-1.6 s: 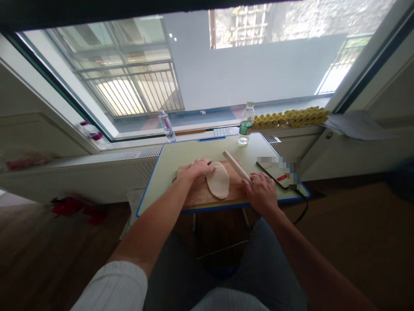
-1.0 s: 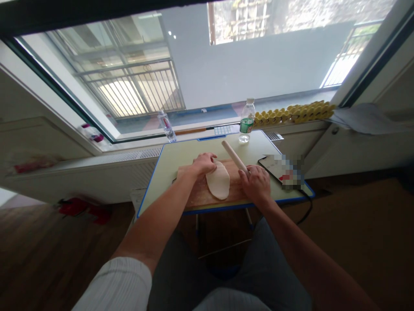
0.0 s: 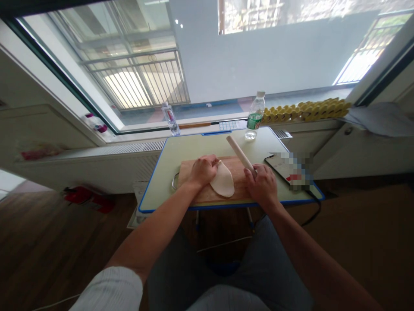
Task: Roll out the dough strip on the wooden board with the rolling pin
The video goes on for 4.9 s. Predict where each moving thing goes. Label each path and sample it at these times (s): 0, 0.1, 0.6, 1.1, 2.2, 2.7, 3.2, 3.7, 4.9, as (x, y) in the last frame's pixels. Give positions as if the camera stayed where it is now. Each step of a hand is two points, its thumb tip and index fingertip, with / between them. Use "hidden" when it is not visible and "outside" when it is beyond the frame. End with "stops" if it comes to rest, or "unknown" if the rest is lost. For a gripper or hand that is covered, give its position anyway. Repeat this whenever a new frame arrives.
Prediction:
wooden rolling pin: (245, 159) (244, 158) (244, 159) (255, 165) (254, 169) stops
left hand: (217, 163)/(220, 162) (218, 164)/(222, 162) (226, 174)/(221, 163) (214, 162)/(216, 162) (225, 202)/(229, 202) (220, 197)/(221, 194) (222, 201)/(223, 196) (221, 195)/(221, 195) (219, 190)/(222, 188)
right hand: (247, 170)/(249, 170) (247, 170)/(249, 170) (247, 170)/(249, 170) (256, 170)/(260, 171) (255, 171)/(258, 170) (226, 197)/(226, 196) (229, 197)/(225, 195) (226, 193)/(228, 194) (230, 193)/(221, 186)

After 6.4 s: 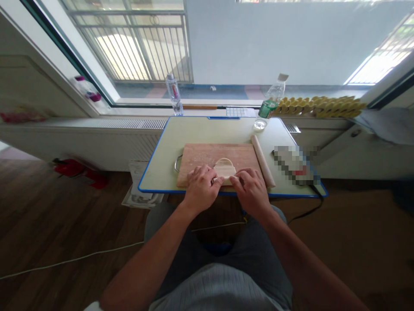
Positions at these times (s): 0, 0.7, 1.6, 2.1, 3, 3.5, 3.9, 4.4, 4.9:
piece of pale dough: (224, 172) (225, 169) (225, 178) (226, 177) (226, 177) (225, 169) (225, 169) (224, 170) (211, 162)
left hand: (221, 177)/(217, 182) (222, 184)/(225, 177) (220, 182)/(218, 182) (218, 174)/(213, 179) (224, 182)/(223, 177) (221, 163)/(217, 165) (223, 171)/(225, 165) (218, 174)/(223, 166) (212, 170)/(210, 164)
right hand: (233, 176)/(234, 182) (231, 190)/(223, 176) (230, 184)/(230, 181) (233, 173)/(238, 178) (233, 183)/(229, 177) (234, 164)/(233, 166) (230, 174)/(224, 164) (231, 174)/(226, 165) (258, 164)/(266, 161)

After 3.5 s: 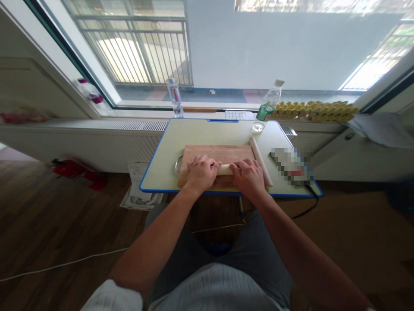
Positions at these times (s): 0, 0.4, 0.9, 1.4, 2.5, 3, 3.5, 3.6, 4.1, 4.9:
wooden rolling pin: (261, 162) (261, 162) (261, 162) (259, 160) (227, 160) (221, 160) (220, 159) (219, 160) (216, 170) (220, 164)
piece of pale dough: (224, 169) (224, 170) (223, 170) (211, 162) (218, 168) (220, 164) stops
left hand: (220, 164)/(216, 166) (222, 172)/(224, 166) (217, 174)/(222, 167) (212, 170)/(209, 165) (214, 173)/(217, 166) (208, 159)/(210, 157) (210, 150)/(212, 153) (210, 150)/(212, 154) (205, 161)/(209, 156) (209, 153)/(211, 149)
right hand: (232, 164)/(232, 167) (229, 174)/(223, 165) (230, 174)/(225, 166) (256, 165)/(264, 162) (231, 168)/(232, 164) (232, 169)/(229, 165) (228, 165)/(232, 162) (228, 165)/(233, 160) (227, 176)/(229, 168) (231, 158)/(236, 155)

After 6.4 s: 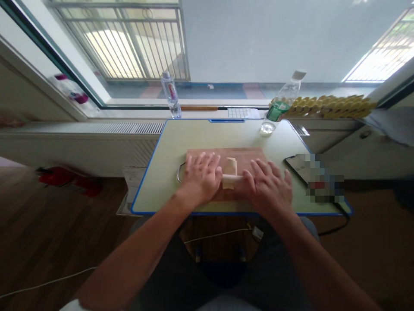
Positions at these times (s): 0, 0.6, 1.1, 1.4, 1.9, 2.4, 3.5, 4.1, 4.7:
wooden rolling pin: (232, 179) (231, 175) (232, 163) (231, 173) (233, 174) (231, 162) stops
left hand: (220, 165)/(220, 154) (222, 162)/(222, 153) (224, 144)/(224, 143) (224, 158)/(222, 151) (227, 161)/(223, 154) (225, 151)/(222, 144) (231, 150)/(227, 142) (233, 152)/(228, 142) (233, 156)/(227, 145)

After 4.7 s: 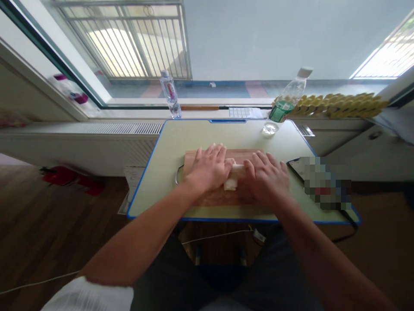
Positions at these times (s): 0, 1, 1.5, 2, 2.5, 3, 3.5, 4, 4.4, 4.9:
wooden rolling pin: (232, 167) (231, 160) (231, 159) (230, 161) (232, 172) (232, 182) (233, 181) (231, 165) (230, 161) (230, 169)
left hand: (232, 160)/(227, 148) (231, 151)/(224, 141) (232, 149)/(224, 140) (231, 154)/(222, 145) (230, 170)/(222, 155) (228, 178)/(219, 163) (229, 171)/(223, 154) (229, 160)/(223, 148) (234, 147)/(221, 137) (230, 162)/(220, 150)
right hand: (248, 163)/(250, 157) (242, 151)/(244, 152) (243, 151)/(245, 152) (243, 156)/(246, 152) (248, 169)/(249, 162) (249, 181)/(251, 170) (249, 175)/(250, 166) (248, 158)/(248, 160) (242, 149)/(246, 145) (244, 162)/(246, 156)

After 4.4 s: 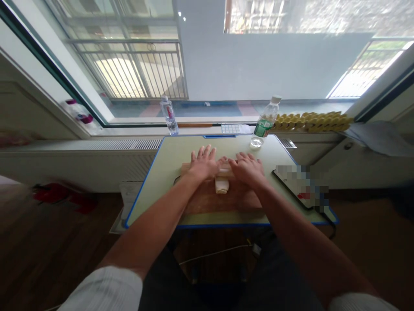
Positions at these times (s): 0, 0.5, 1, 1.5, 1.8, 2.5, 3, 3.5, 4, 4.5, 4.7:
wooden rolling pin: (222, 171) (222, 178) (224, 188) (224, 188) (222, 171) (222, 168) (222, 169) (221, 173) (221, 167) stops
left hand: (224, 158)/(214, 150) (221, 171)/(213, 161) (223, 177)/(217, 164) (223, 178)/(218, 166) (224, 159)/(218, 151) (226, 155)/(216, 149) (223, 158)/(216, 150) (221, 166)/(215, 158) (222, 156)/(216, 151) stops
right hand: (231, 159)/(236, 156) (233, 171)/(236, 166) (238, 182)/(243, 172) (240, 182)/(243, 172) (234, 160)/(237, 156) (230, 157)/(234, 156) (230, 160)/(233, 160) (231, 167)/(235, 164) (228, 158)/(230, 159) (226, 156)/(229, 153) (226, 155)/(228, 153)

